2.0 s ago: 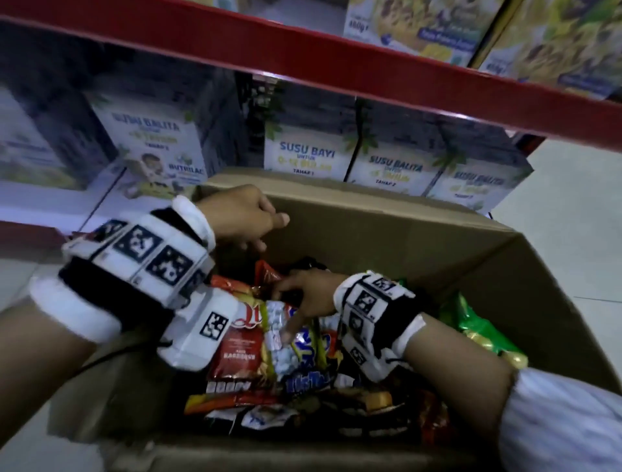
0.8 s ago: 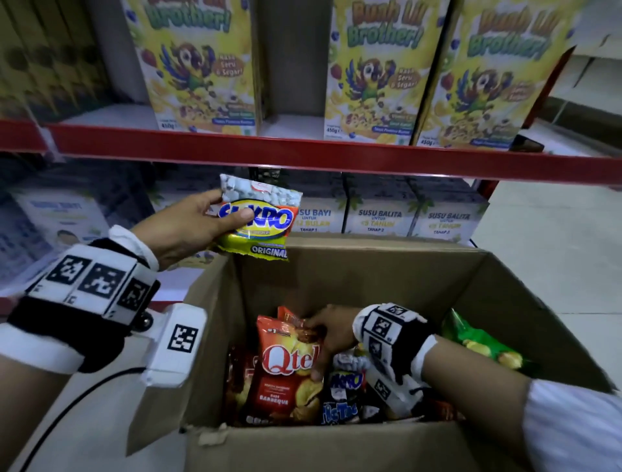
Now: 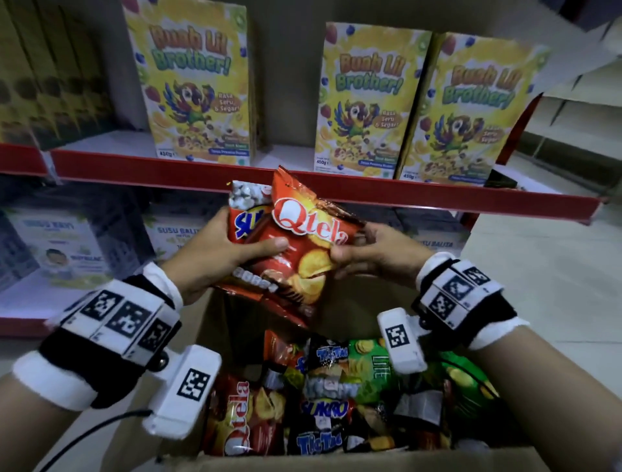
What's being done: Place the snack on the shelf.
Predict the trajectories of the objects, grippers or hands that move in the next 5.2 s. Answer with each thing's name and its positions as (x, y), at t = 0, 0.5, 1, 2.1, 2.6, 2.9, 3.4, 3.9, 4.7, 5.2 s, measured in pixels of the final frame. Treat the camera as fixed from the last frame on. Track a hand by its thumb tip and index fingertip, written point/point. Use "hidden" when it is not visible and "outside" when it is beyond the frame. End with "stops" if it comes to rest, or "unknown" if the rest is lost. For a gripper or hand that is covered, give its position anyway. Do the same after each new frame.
yellow Sukro snack packet: (249, 216) (212, 203) (199, 179) (220, 187) (257, 209) (257, 214) (258, 221) (257, 216) (234, 205) (257, 208)
red Qtela chips bag: (292, 248) (264, 227) (264, 201) (276, 218) (321, 193) (314, 198) (306, 213) (305, 207) (300, 201) (306, 213)
yellow Sukro snack packet: (326, 401) (314, 397) (352, 195) (347, 209) (392, 183) (378, 191) (370, 199) (366, 187) (406, 177) (376, 197)
left hand: (286, 238)/(272, 208) (253, 229)/(234, 188) (251, 202)/(224, 170) (275, 186)/(268, 172) (253, 182)/(264, 180) (264, 184)/(263, 149) (286, 180)/(289, 176) (256, 169)/(277, 172) (294, 227)/(272, 180) (302, 223)/(288, 180)
right hand: (332, 256)/(325, 235) (334, 391)/(329, 379) (371, 210)/(362, 200) (335, 209)/(339, 176) (377, 179)/(382, 162) (366, 188)/(370, 164) (362, 192)/(358, 175) (363, 179)/(360, 168) (409, 157)/(412, 147) (374, 185)/(361, 177)

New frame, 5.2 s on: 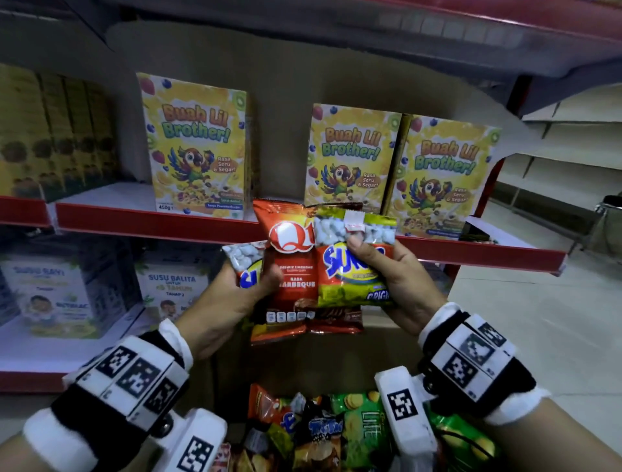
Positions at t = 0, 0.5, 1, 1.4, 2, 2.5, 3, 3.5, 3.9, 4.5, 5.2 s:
yellow Sukro snack packet: (247, 266) (227, 222) (200, 135) outside hidden hidden outside outside outside outside outside
red Qtela chips bag: (292, 272) (275, 247) (244, 206) outside outside outside outside outside outside outside outside
yellow Sukro snack packet: (354, 259) (328, 229) (301, 125) outside hidden outside outside outside stops
left hand: (287, 283)/(277, 237) (273, 233)/(254, 205) (246, 143)/(226, 150) outside unknown
right hand: (354, 245)/(343, 236) (327, 220)/(325, 216) (301, 133)/(302, 137) outside unknown

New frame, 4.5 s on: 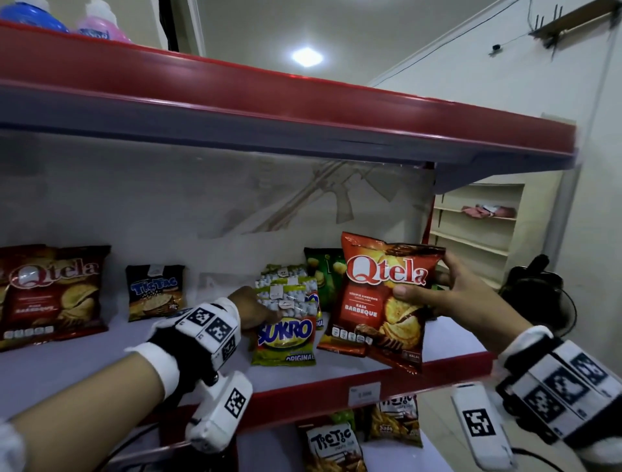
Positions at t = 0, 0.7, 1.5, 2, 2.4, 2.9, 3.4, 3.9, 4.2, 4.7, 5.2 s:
red Qtela chips bag: (383, 300) (138, 304) outside outside outside outside outside hidden hidden hidden hidden
left hand: (284, 314)/(262, 309) (88, 307)/(104, 262) outside outside outside (2, 345)/(4, 352) outside outside outside outside outside
right hand: (401, 294)/(410, 254) (121, 296)/(182, 239) (29, 386)/(48, 363) (32, 385)/(52, 366) (44, 386)/(47, 364) (100, 399)/(82, 394) outside outside outside outside outside

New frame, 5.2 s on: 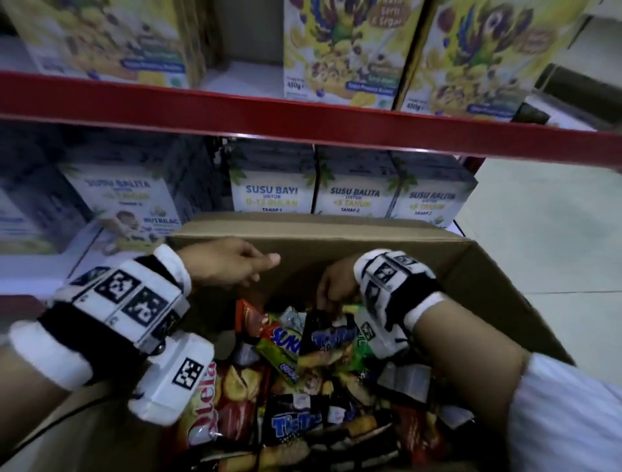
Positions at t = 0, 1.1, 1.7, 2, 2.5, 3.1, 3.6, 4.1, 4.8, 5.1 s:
black TicTac snack packet: (328, 341) (216, 233) (182, 237) (158, 217) (120, 226) (42, 216) outside outside outside outside
yellow Sukro snack packet: (282, 348) (299, 357) (263, 259) (243, 244) (207, 254) (166, 236) (168, 185) (211, 45) (202, 29) (206, 43)
red Qtela chips bag: (222, 404) (222, 404) (222, 404) (222, 404) (222, 404) (214, 411) (314, 173) (324, 60) (316, 61) (305, 66)
left hand: (283, 249)/(272, 266) (233, 243)/(230, 230) (236, 226)/(249, 223) (213, 232)/(226, 216) (196, 243)/(201, 229) (145, 230)/(155, 215) (135, 181)/(138, 156) (218, 32)/(216, 23) (213, 63)/(221, 43) (221, 94)/(228, 49)
right hand: (325, 308)/(320, 309) (304, 341)/(289, 313) (277, 246)/(272, 205) (254, 223)/(267, 192) (263, 296)/(257, 277) (231, 405)/(220, 366) (322, 177)/(306, 156) (364, 19)/(321, 34) (327, 28)/(322, 30) (317, 46)/(309, 38)

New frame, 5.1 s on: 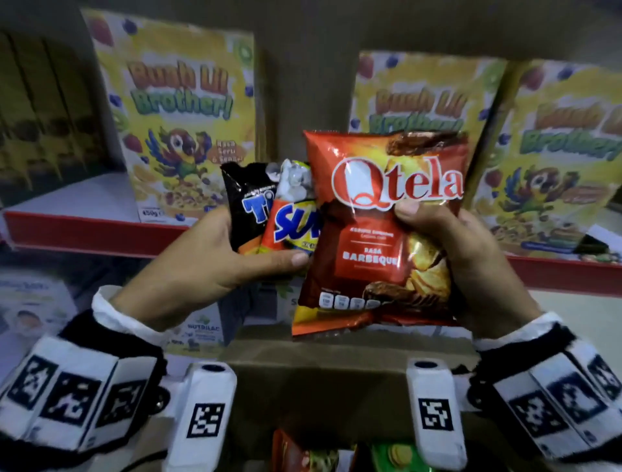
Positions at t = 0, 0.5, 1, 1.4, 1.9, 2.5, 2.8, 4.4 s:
black TicTac snack packet: (250, 204) (153, 211) hidden hidden hidden hidden hidden outside
yellow Sukro snack packet: (294, 216) (207, 164) hidden hidden hidden hidden hidden hidden
red Qtela chips bag: (383, 232) (323, 53) hidden hidden hidden hidden outside outside
left hand: (303, 260)/(310, 216) (212, 136)/(206, 112) unknown
right hand: (398, 220)/(382, 199) (335, 61)/(334, 85) unknown

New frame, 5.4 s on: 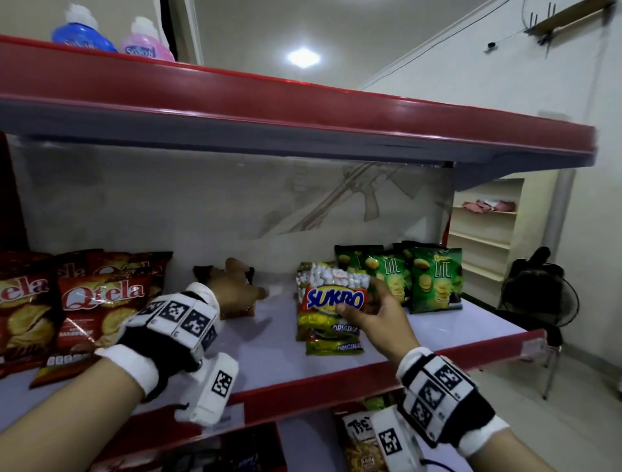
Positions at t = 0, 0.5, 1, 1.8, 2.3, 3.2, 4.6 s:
yellow Sukro snack packet: (333, 302) (327, 326) (330, 323) (331, 322) hidden hidden hidden
left hand: (264, 288)/(233, 265) (313, 341)/(299, 325) (310, 334)/(293, 322) outside outside outside outside
right hand: (336, 304)/(353, 277) (339, 333)/(351, 296) (364, 323)/(366, 302) outside outside outside outside

